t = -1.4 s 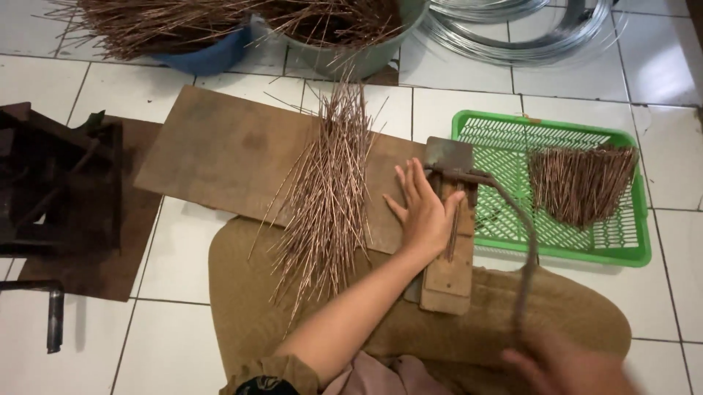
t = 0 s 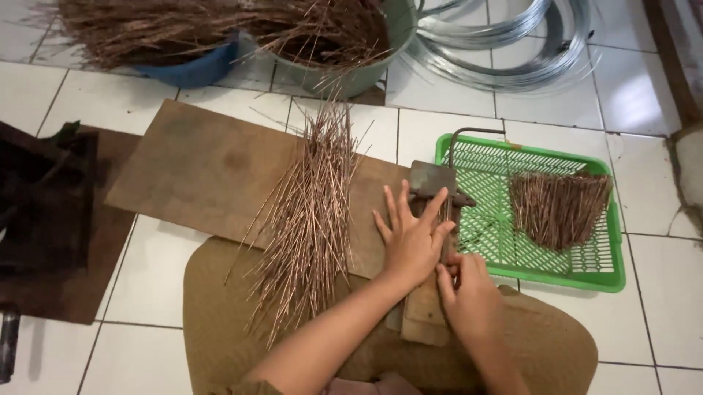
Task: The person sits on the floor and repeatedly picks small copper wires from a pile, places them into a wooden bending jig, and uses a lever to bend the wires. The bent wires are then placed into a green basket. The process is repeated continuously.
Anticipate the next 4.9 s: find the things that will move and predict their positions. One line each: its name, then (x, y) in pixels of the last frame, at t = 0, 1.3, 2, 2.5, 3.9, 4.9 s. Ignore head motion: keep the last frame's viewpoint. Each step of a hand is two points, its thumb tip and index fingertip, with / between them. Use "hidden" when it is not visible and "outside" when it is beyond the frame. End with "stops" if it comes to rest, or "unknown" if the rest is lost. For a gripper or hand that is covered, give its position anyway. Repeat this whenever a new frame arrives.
small bunch of copper wires: (448, 225) (454, 180) hidden hidden hidden hidden
small bunch of copper wires: hidden hidden hidden hidden (247, 237) (451, 172)
left hand: (451, 220)/(445, 190) (433, 221)/(424, 182) (422, 216)/(421, 191) (325, 225)/(288, 215) (227, 283)/(239, 285) (461, 208)/(464, 194)
right hand: (442, 271)/(451, 265) (452, 202)/(452, 204) (443, 202)/(443, 203) (448, 184)/(444, 173) (372, 235)/(368, 232) (466, 232)/(454, 206)

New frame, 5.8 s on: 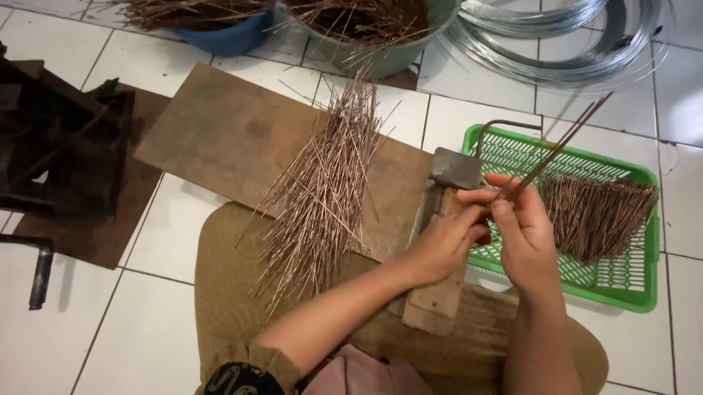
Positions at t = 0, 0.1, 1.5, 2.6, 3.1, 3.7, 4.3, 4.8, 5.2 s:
small bunch of copper wires: (538, 168) (537, 168) (471, 159) (528, 187) (544, 80) (498, 112) (475, 162) (469, 169) (472, 172)
left hand: (488, 233)/(490, 227) (486, 232)/(490, 231) (478, 204)/(490, 201) (500, 209)/(508, 204) (536, 103)/(544, 94) (501, 125)/(502, 118) (481, 169)/(475, 161) (479, 178)/(472, 171) (483, 186)/(444, 150)
right hand: (500, 202)/(488, 178) (502, 199)/(490, 179) (494, 228)/(457, 229) (469, 220)/(473, 237) (494, 143)/(495, 135) (478, 155)/(482, 152) (488, 127)/(485, 125) (477, 140)/(477, 137) (476, 143)/(478, 137)

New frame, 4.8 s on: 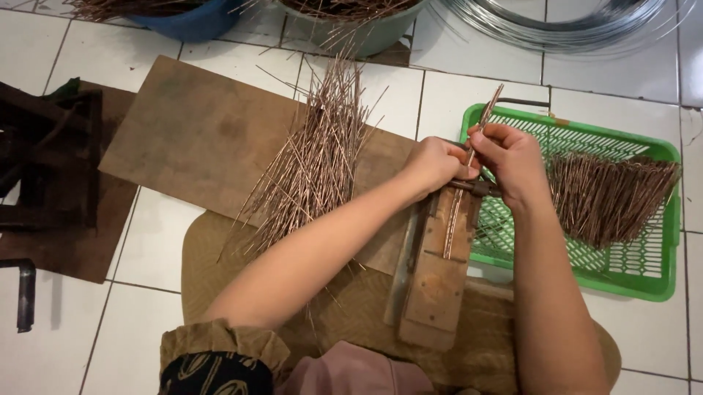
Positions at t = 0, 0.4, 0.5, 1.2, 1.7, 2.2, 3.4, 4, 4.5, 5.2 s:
bent metal jig lever: (504, 100) (504, 100) (504, 100) (502, 100) (523, 73) (591, 205) (589, 72) (493, 102) stops
small bunch of copper wires: (467, 168) (469, 173) (469, 173) (470, 168) (472, 165) (452, 232) (451, 240) (456, 219) (459, 233) (453, 198)
left hand: (478, 178)/(471, 168) (479, 197)/(436, 152) (475, 214)/(425, 160) (475, 225)/(420, 170) (465, 216)/(410, 171) (453, 212)/(403, 173) (459, 222)/(430, 167) (464, 216)/(468, 177) (469, 228)/(462, 183) (442, 214)/(419, 162)
right hand: (474, 136)/(475, 130) (473, 140)/(476, 131) (472, 141)/(475, 131) (489, 117)/(516, 95) (520, 47)/(592, 1) (574, 367)/outside outside/(690, 18) (512, 115)/(521, 98) (452, 277)/(465, 268) (453, 223)/(462, 208)

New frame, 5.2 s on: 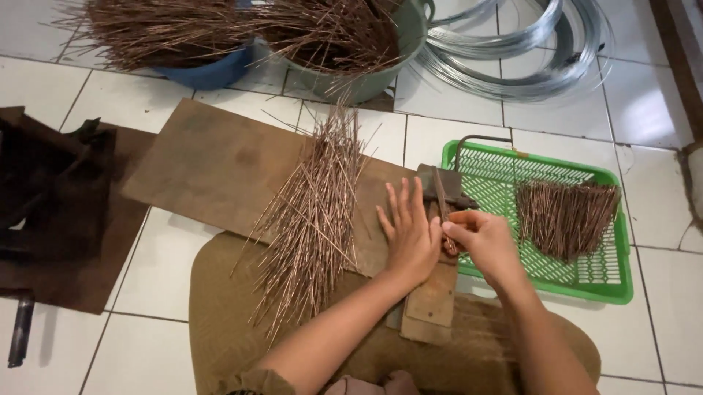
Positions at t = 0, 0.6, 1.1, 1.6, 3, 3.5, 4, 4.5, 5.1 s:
small bunch of copper wires: (444, 208) (450, 162) hidden hidden hidden hidden hidden hidden hidden
small bunch of copper wires: hidden hidden hidden hidden hidden (357, 184) (371, 201) (385, 215) (411, 178)
left hand: (437, 220)/(416, 177) (433, 226)/(422, 179) (427, 223)/(423, 178) (432, 226)/(435, 185) (333, 234)/(312, 200) (310, 238)/(314, 220) (318, 242)/(319, 220) (325, 225)/(328, 209) (407, 167)/(413, 144)
right hand: (445, 229)/(451, 218) (447, 194)/(451, 182) (450, 209)/(450, 209) (451, 200)/(448, 200) (336, 195)/(338, 205) (340, 198)/(358, 200) (363, 182)/(356, 185) (388, 225)/(377, 219) (445, 228)/(425, 214)

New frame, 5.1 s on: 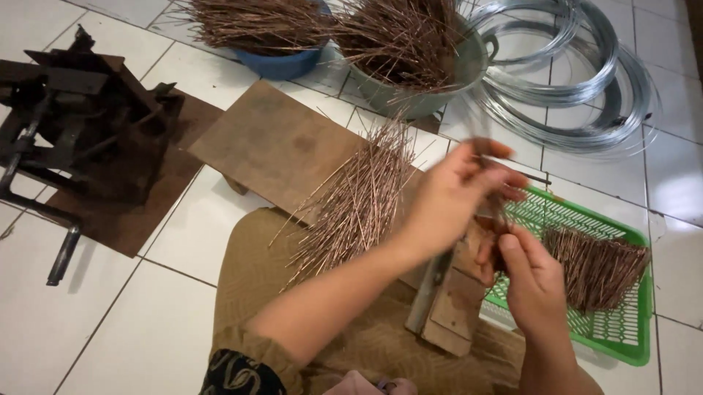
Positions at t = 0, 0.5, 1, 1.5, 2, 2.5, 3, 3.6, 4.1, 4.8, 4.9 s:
small bunch of copper wires: (491, 187) (321, 166) (338, 185) (356, 209) (389, 214) (534, 213) (522, 209) (499, 233) (517, 217) (555, 236) (545, 227)
left hand: (500, 172)/(508, 155) (306, 146)/(301, 141) (354, 189)/(351, 174) (355, 206)/(353, 191) (388, 203)/(393, 191) (538, 236)/(562, 230) (531, 224)/(551, 219) (510, 219)/(524, 211) (532, 221)/(551, 217) (549, 245)/(562, 238) (543, 241)/(556, 232)
right hand: (508, 240)/(488, 225) (415, 189)/(417, 173) (372, 228)/(372, 221) (407, 221)/(402, 220) (437, 240)/(421, 229) (504, 267)/(502, 253) (500, 268)/(490, 251) (510, 274)/(486, 257) (512, 285)/(486, 286) (496, 268)/(497, 256) (488, 275)/(489, 267)

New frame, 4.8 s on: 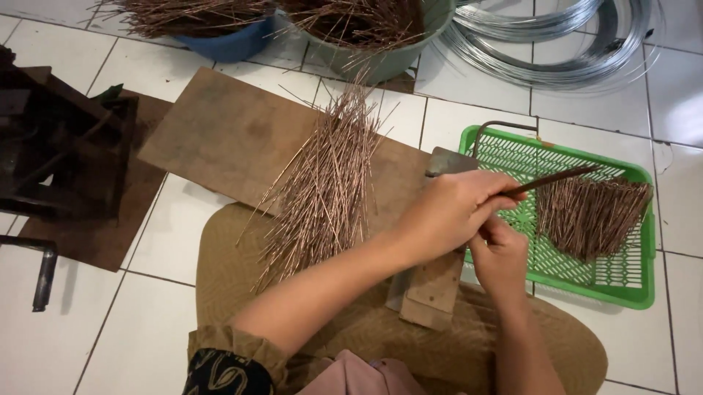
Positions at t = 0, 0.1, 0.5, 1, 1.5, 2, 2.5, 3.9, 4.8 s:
small bunch of copper wires: (522, 189) (510, 180) (474, 241) (482, 225) (504, 205) (523, 187) (514, 197) (483, 115) (468, 171)
left hand: (506, 202)/(521, 192) (501, 198)/(514, 186) (486, 222)/(497, 214) (404, 230)/(418, 235) (534, 220)/(581, 217) (509, 198)/(524, 184) (512, 203)/(519, 199) (491, 112)/(489, 109) (477, 167)/(473, 162)
right hand: (470, 231)/(471, 217) (461, 239)/(463, 230) (466, 318)/(453, 295) (504, 247)/(517, 233) (460, 244)/(461, 224) (469, 224)/(461, 226) (472, 223)/(477, 228) (470, 152)/(469, 149) (479, 139)/(479, 135)

